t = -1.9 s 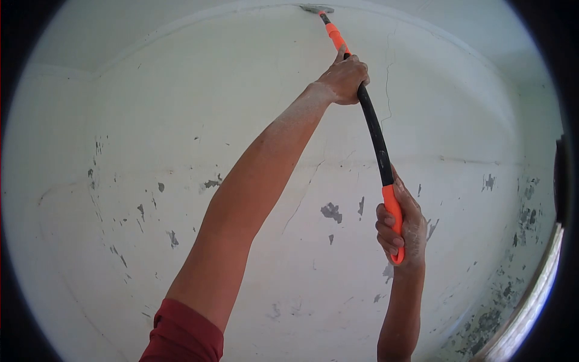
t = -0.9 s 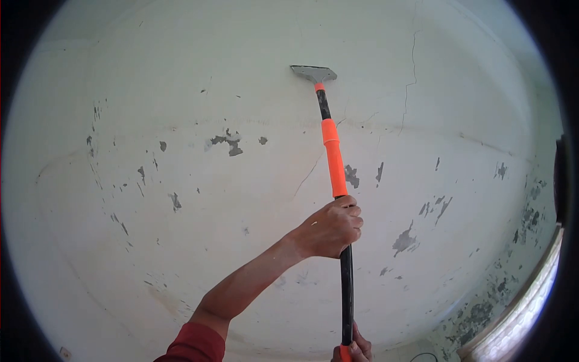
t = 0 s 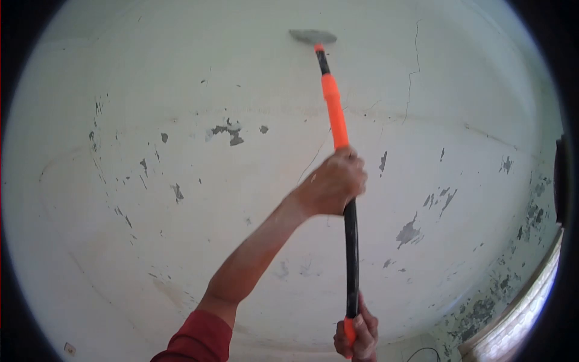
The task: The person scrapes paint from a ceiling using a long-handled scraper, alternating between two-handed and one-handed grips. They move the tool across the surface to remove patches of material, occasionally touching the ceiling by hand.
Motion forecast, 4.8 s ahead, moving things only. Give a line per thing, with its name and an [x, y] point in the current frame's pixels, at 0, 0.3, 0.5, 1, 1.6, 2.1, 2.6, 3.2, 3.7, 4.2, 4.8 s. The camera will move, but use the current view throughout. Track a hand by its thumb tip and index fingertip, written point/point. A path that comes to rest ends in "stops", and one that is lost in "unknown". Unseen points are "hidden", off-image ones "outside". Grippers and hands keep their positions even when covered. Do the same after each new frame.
orange and black long-handled scraper: [347, 186] [343, 215] [348, 179] [358, 204] [351, 240] [350, 236] [347, 240] [323, 248] [299, 206] [289, 237] [291, 246]
left hand: [352, 194]/[345, 196] [345, 223]/[339, 223] [352, 187]/[344, 189] [360, 214]/[352, 218] [356, 252]/[348, 256] [354, 248]/[346, 252] [352, 252]/[343, 256] [329, 260]/[321, 263] [305, 217]/[300, 219] [296, 254]/[286, 258] [299, 262]/[289, 263]
right hand: [358, 317]/[350, 292] [349, 328]/[340, 308] [357, 304]/[349, 280] [360, 320]/[350, 306] [355, 340]/[342, 330] [357, 340]/[339, 339] [359, 341]/[341, 339] [341, 340]/[327, 338] [320, 316]/[309, 314] [304, 341]/[294, 345] [314, 347]/[309, 354]

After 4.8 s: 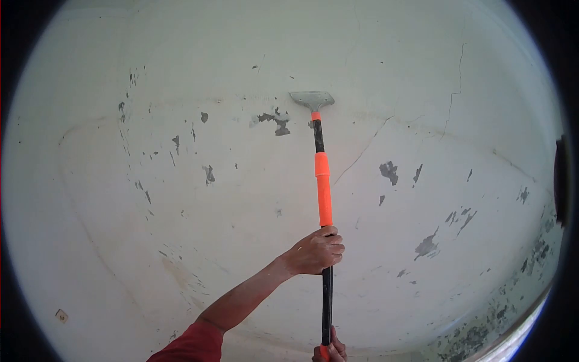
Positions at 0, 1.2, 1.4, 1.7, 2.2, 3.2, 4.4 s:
orange and black long-handled scraper: [327, 243] [314, 222] [316, 195] [311, 207] [304, 179] [271, 131] [233, 142]
left hand: [333, 259]/[324, 259] [319, 235]/[312, 235] [319, 203]/[311, 202] [314, 219]/[306, 219] [309, 186]/[300, 184] [278, 119]/[264, 116] [243, 128]/[234, 128]
right hand: [331, 345]/[324, 351] [317, 335]/[309, 323] [317, 322]/[312, 303] [317, 323]/[313, 337] [318, 307]/[306, 291] [285, 254]/[289, 232] [245, 252]/[252, 231]

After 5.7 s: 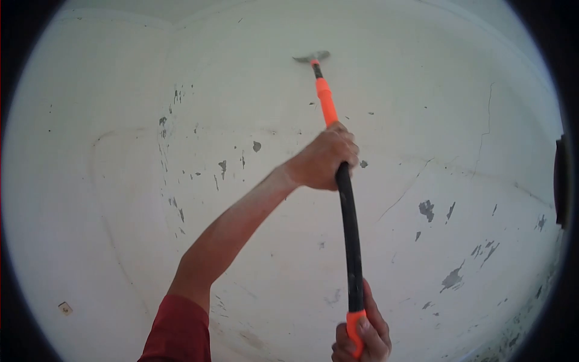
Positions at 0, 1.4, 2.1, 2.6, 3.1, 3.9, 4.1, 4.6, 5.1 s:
orange and black long-handled scraper: [344, 179] [359, 205] [365, 156] [366, 138] [365, 128] [360, 91] [361, 113] [367, 116] [366, 172]
left hand: [345, 169]/[338, 171] [359, 201]/[352, 199] [361, 133]/[357, 131] [360, 113]/[356, 109] [359, 93]/[353, 89] [355, 56]/[351, 53] [357, 81]/[352, 80] [362, 83]/[360, 80] [367, 162]/[362, 163]
right hand: [365, 316]/[359, 281] [358, 332]/[356, 300] [376, 270]/[366, 244] [378, 253]/[367, 226] [385, 228]/[371, 206] [383, 166]/[366, 153] [377, 210]/[362, 187] [382, 211]/[368, 188] [363, 288]/[358, 266]

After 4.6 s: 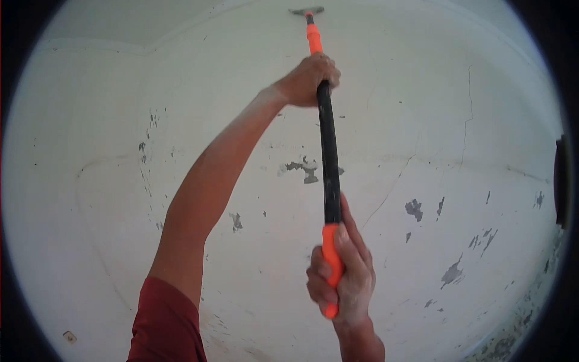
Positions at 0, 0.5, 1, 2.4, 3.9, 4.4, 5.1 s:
orange and black long-handled scraper: [327, 122] [336, 182] [352, 180] [377, 167] [373, 141] [370, 121] [370, 98]
left hand: [324, 87]/[319, 84] [338, 171]/[332, 172] [349, 172]/[344, 171] [366, 137]/[364, 135] [360, 105]/[357, 102] [357, 87]/[352, 82] [355, 63]/[352, 57]
right hand: [348, 228]/[335, 201] [345, 305]/[340, 280] [363, 307]/[356, 281] [392, 295]/[381, 265] [399, 266]/[383, 235] [406, 244]/[383, 217] [408, 199]/[386, 177]

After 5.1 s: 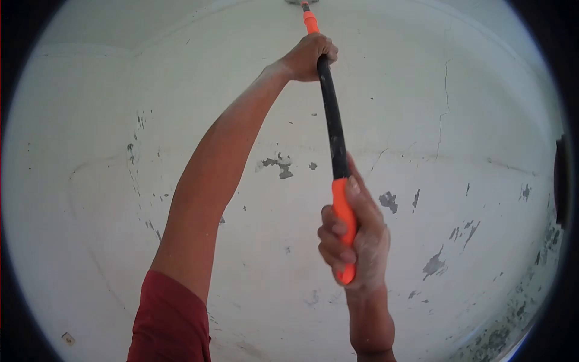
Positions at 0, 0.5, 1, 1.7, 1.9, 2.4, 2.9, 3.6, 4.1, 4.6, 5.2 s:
orange and black long-handled scraper: [329, 98] [335, 90] [344, 103] [376, 87] [388, 88] [431, 99] [390, 87] [400, 100] [356, 96] [364, 166] [355, 272]
left hand: [322, 64]/[317, 59] [323, 57]/[321, 52] [335, 68]/[333, 64] [357, 55]/[355, 51] [364, 56]/[361, 53] [408, 70]/[408, 67] [364, 59]/[365, 52] [381, 75]/[384, 70] [339, 77]/[340, 74] [372, 175]/[368, 166] [354, 339]/[355, 322]
right hand: [357, 189]/[342, 170] [367, 171]/[351, 154] [372, 189]/[358, 169] [413, 169]/[394, 154] [433, 169]/[411, 148] [467, 193]/[450, 167] [434, 169]/[413, 150] [438, 188]/[417, 167] [394, 184]/[381, 166] [380, 270]/[367, 253] outside

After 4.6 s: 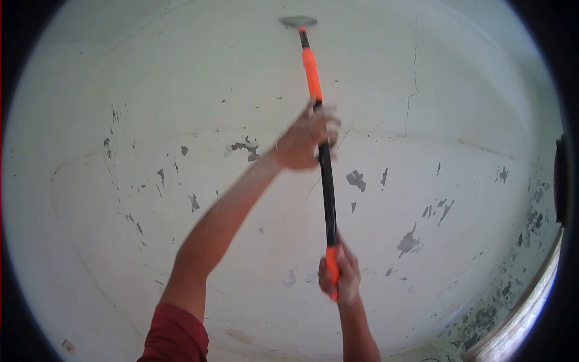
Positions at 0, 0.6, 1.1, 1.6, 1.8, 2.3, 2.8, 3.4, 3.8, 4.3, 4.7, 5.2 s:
orange and black long-handled scraper: [323, 145] [324, 250] [303, 257] [291, 246] [293, 251] [300, 242] [311, 238] [323, 233] [326, 235] [333, 238] [340, 231] [344, 238]
left hand: [332, 154]/[327, 145] [328, 315]/[328, 299] [291, 315]/[294, 309] [265, 311]/[266, 295] [257, 336]/[258, 320] [256, 331]/[258, 315] [263, 333]/[266, 318] [273, 328]/[275, 312] [275, 327]/[278, 310] [283, 324]/[284, 310] [285, 321]/[286, 305] [287, 324]/[289, 308]
right hand: [343, 245]/[331, 230] [320, 343]/[314, 345] [315, 278]/[326, 261] [307, 204]/[322, 194] [308, 212]/[325, 200] [312, 205]/[331, 190] [322, 197]/[339, 184] [335, 196]/[354, 182] [341, 197]/[356, 182] [349, 202]/[366, 189] [357, 196]/[374, 183] [361, 203]/[377, 191]

